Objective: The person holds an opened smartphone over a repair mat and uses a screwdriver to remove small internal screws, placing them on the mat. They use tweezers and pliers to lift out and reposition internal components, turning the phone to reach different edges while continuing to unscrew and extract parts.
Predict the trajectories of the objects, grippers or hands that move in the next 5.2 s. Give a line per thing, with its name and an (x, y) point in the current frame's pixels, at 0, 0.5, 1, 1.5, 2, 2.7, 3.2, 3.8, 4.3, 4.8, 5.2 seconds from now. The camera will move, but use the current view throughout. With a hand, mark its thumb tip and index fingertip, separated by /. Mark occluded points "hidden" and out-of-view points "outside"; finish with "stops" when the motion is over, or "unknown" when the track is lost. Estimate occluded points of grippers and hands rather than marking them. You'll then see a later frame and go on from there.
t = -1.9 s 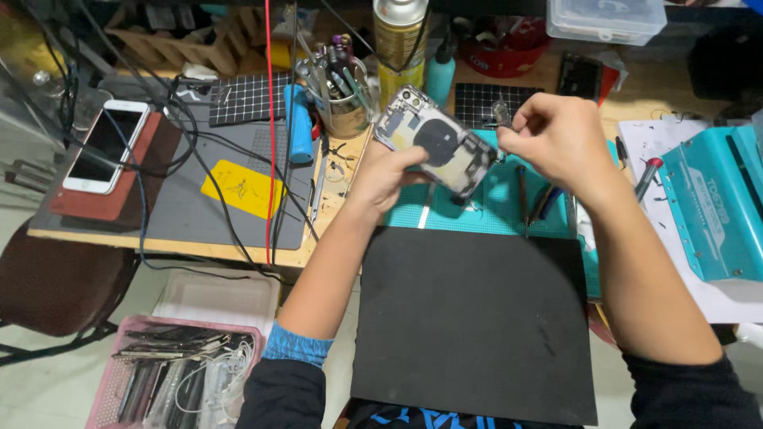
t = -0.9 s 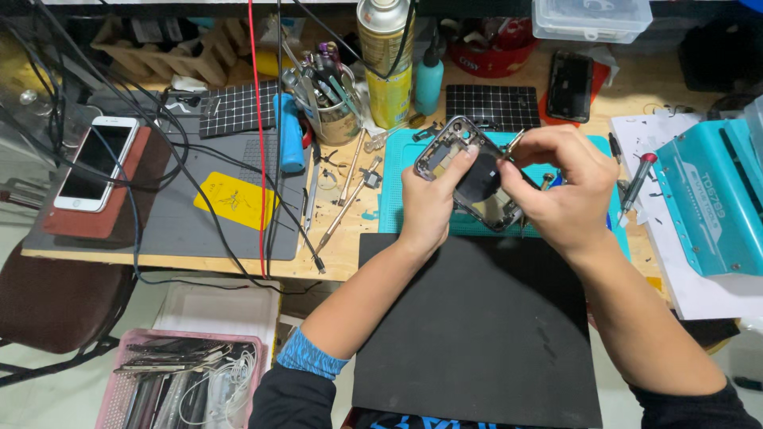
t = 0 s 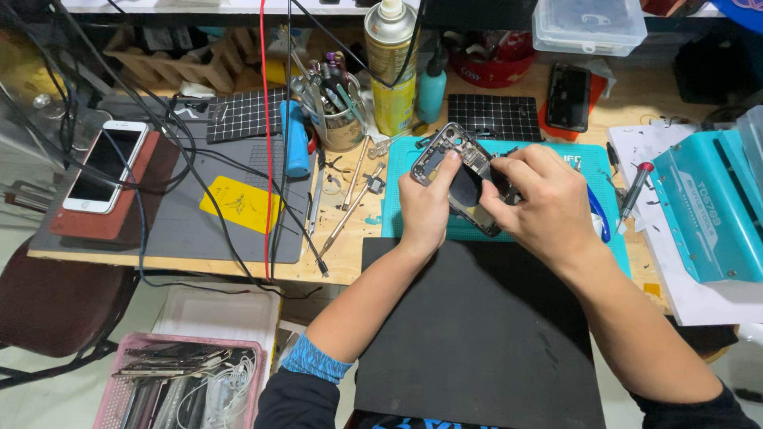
phone logic board: (479, 163) (478, 162) (507, 159) (476, 172) (476, 166) (478, 158) stops
left hand: (454, 155)/(461, 153) (453, 156)/(460, 154) (432, 146)/(440, 141) (448, 153)/(454, 151) (435, 151)/(444, 146) (441, 157)/(451, 152) (442, 157)/(450, 152) (447, 161)/(453, 159) (448, 162)/(452, 158) (449, 163)/(453, 160) (449, 165)/(456, 166)
right hand: (487, 184)/(497, 166) (485, 184)/(496, 166) (508, 172)/(510, 128) (488, 184)/(494, 156) (482, 184)/(505, 168) (483, 174)/(504, 165) stops

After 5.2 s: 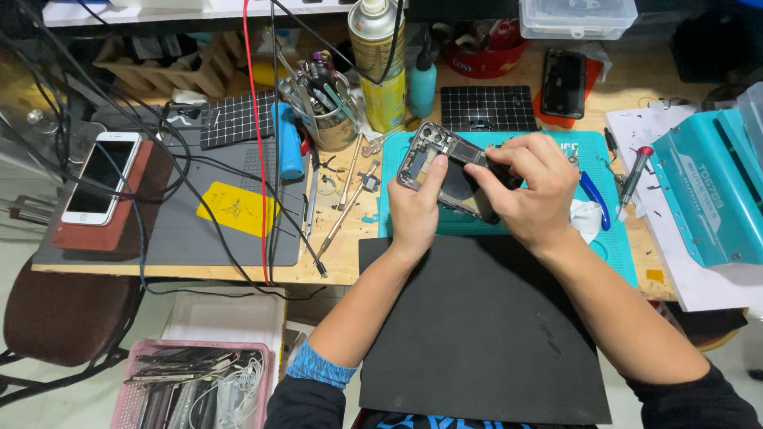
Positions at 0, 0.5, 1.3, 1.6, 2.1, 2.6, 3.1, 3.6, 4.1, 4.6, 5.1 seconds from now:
phone logic board: (464, 151) (466, 151) (464, 151) (466, 150) (468, 154) (465, 156) (464, 158) (461, 154) (471, 160) (475, 162) (466, 162)
left hand: (440, 160)/(447, 161) (446, 160)/(446, 149) (459, 168)/(457, 155) (461, 169)/(456, 153) (459, 168)/(457, 155) (451, 164)/(450, 150) (451, 165)/(450, 151) (462, 167)/(458, 155) (460, 172)/(462, 164) (457, 173)/(463, 169) (447, 170)/(452, 168)
right hand: (472, 167)/(493, 158) (473, 176)/(490, 153) (480, 172)/(499, 161) (476, 178)/(496, 158) (470, 188)/(497, 164) (504, 186)/(498, 171) (485, 193)/(498, 179) (478, 193)/(492, 179) (473, 191)/(498, 191) (475, 178)/(487, 162) (476, 181)/(475, 169)

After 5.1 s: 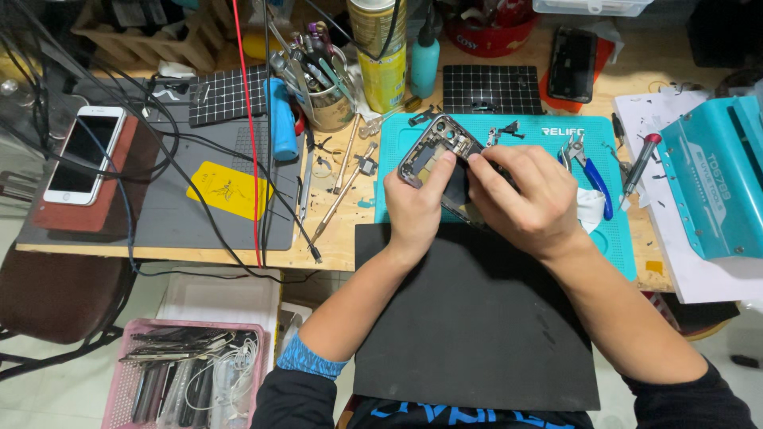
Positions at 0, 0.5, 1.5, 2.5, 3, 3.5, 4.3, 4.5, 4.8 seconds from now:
opened smartphone housing: (451, 169) (452, 167) (464, 164) (495, 150) (463, 148) (467, 151) (463, 152) (459, 154) (450, 156)
phone logic board: (467, 149) (466, 147) (477, 142) (502, 134) (469, 134) (474, 136) (471, 134) (467, 136) (458, 137)
curved metal tweezers: hidden hidden hidden (581, 146) (513, 160) (508, 159) (507, 157) (506, 160) (504, 169)
left hand: (447, 156)/(452, 154) (441, 156)/(448, 164) (451, 145)/(456, 133) (477, 147)/(477, 106) (460, 148)/(440, 99) (462, 155)/(448, 100) (460, 143)/(448, 100) (455, 141)/(446, 101) (450, 140)/(438, 105)
right hand: (476, 169)/(476, 157) (477, 167)/(473, 155) (493, 147)/(486, 134) (576, 158)/(582, 146) (519, 169)/(519, 155) (518, 168)/(515, 152) (514, 164)/(510, 149) (514, 166)/(512, 151) (516, 175)/(512, 162)

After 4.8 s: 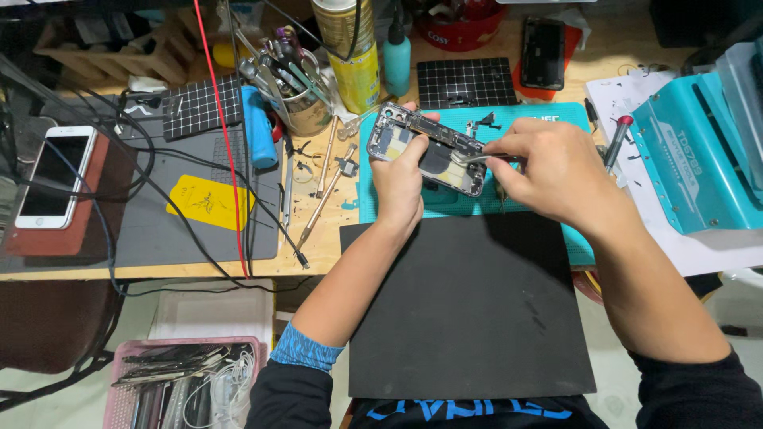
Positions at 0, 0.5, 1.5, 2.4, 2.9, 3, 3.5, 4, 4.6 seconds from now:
opened smartphone housing: (428, 150) (429, 149) (430, 147) (437, 146) (448, 161) (447, 166) (442, 168) (422, 164) (422, 169)
phone logic board: (434, 131) (435, 131) (437, 129) (448, 127) (467, 144) (467, 148) (463, 150) (443, 155) (447, 163)
curved metal tweezers: (482, 158) (484, 157) (482, 156) (519, 117) (503, 140) (502, 144) (498, 141) (496, 111) (470, 148)
left hand: (426, 134)/(411, 100) (425, 137)/(412, 104) (426, 137)/(413, 105) (434, 132)/(426, 117) (459, 148)/(456, 133) (458, 151)/(455, 137) (455, 151)/(450, 135) (436, 138)/(433, 117) (443, 148)/(440, 137)
right hand: (493, 163)/(489, 150) (493, 163)/(492, 153) (490, 160)/(489, 151) (505, 122)/(509, 111) (471, 157)/(478, 156) (472, 161)/(477, 159) (469, 155)/(471, 155) (489, 130)/(481, 90) (483, 158)/(480, 145)

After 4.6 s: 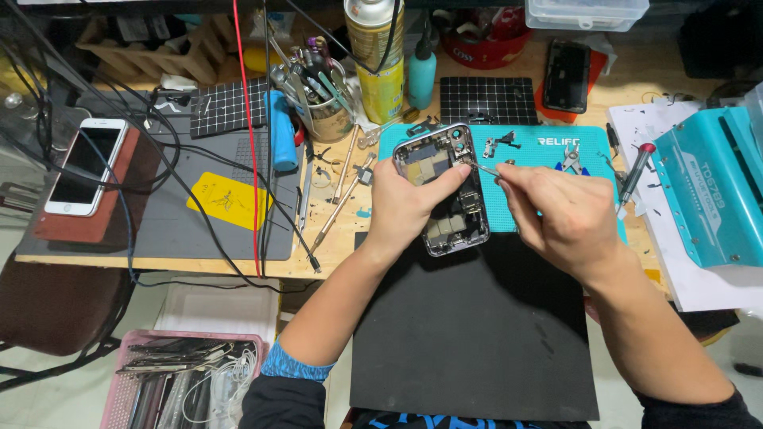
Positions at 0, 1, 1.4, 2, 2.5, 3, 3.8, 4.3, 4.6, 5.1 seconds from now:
phone logic board: (466, 185) (470, 190) (470, 188) (478, 184) (475, 190) (476, 191) (479, 191) (481, 179) (476, 181) (475, 181)
curved metal tweezers: (491, 173) (490, 172) (543, 163) (509, 141) (503, 144) (504, 145) (506, 142) (502, 132) (497, 132) (495, 132)
right hand: (503, 184)/(502, 171) (501, 181)/(500, 171) (506, 174)/(508, 156) (481, 167)/(483, 161) (478, 171)/(478, 169) (478, 170)/(479, 174) (480, 171)/(475, 168) (481, 162)/(476, 155) (473, 163)/(469, 155) (470, 162)/(468, 156)

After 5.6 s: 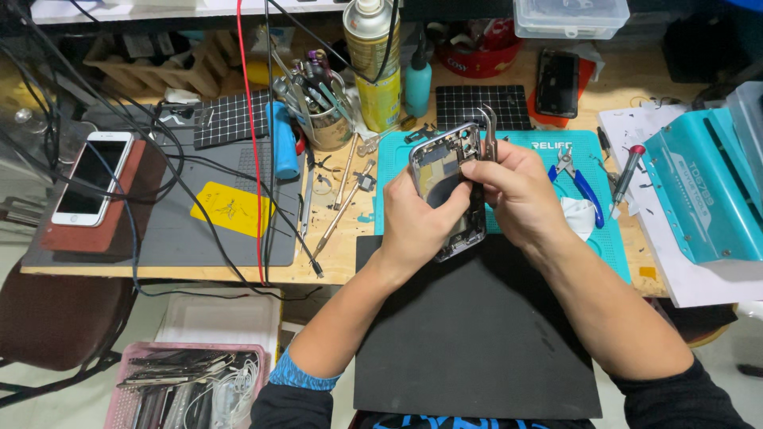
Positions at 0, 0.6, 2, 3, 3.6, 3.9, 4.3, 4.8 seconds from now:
opened smartphone housing: (448, 191) (448, 191) (431, 163) (431, 150) (429, 148) (429, 145) (433, 140) (444, 143)
phone logic board: (473, 185) (474, 185) (455, 150) (460, 143) (458, 141) (456, 137) (459, 132) (466, 138)
curved metal tweezers: (490, 137) (489, 136) (504, 163) (510, 161) (506, 159) (504, 156) (501, 146) (490, 146)
left hand: (467, 183)/(461, 161) (466, 184)/(460, 163) (451, 169)/(449, 156) (459, 183)/(463, 166) stops
right hand: (467, 167)/(463, 158) (467, 167)/(461, 159) (471, 186)/(471, 176) (476, 184)/(475, 168) (473, 182)/(472, 168) (470, 180)/(471, 165) (477, 167)/(475, 163) (470, 177)/(467, 168)

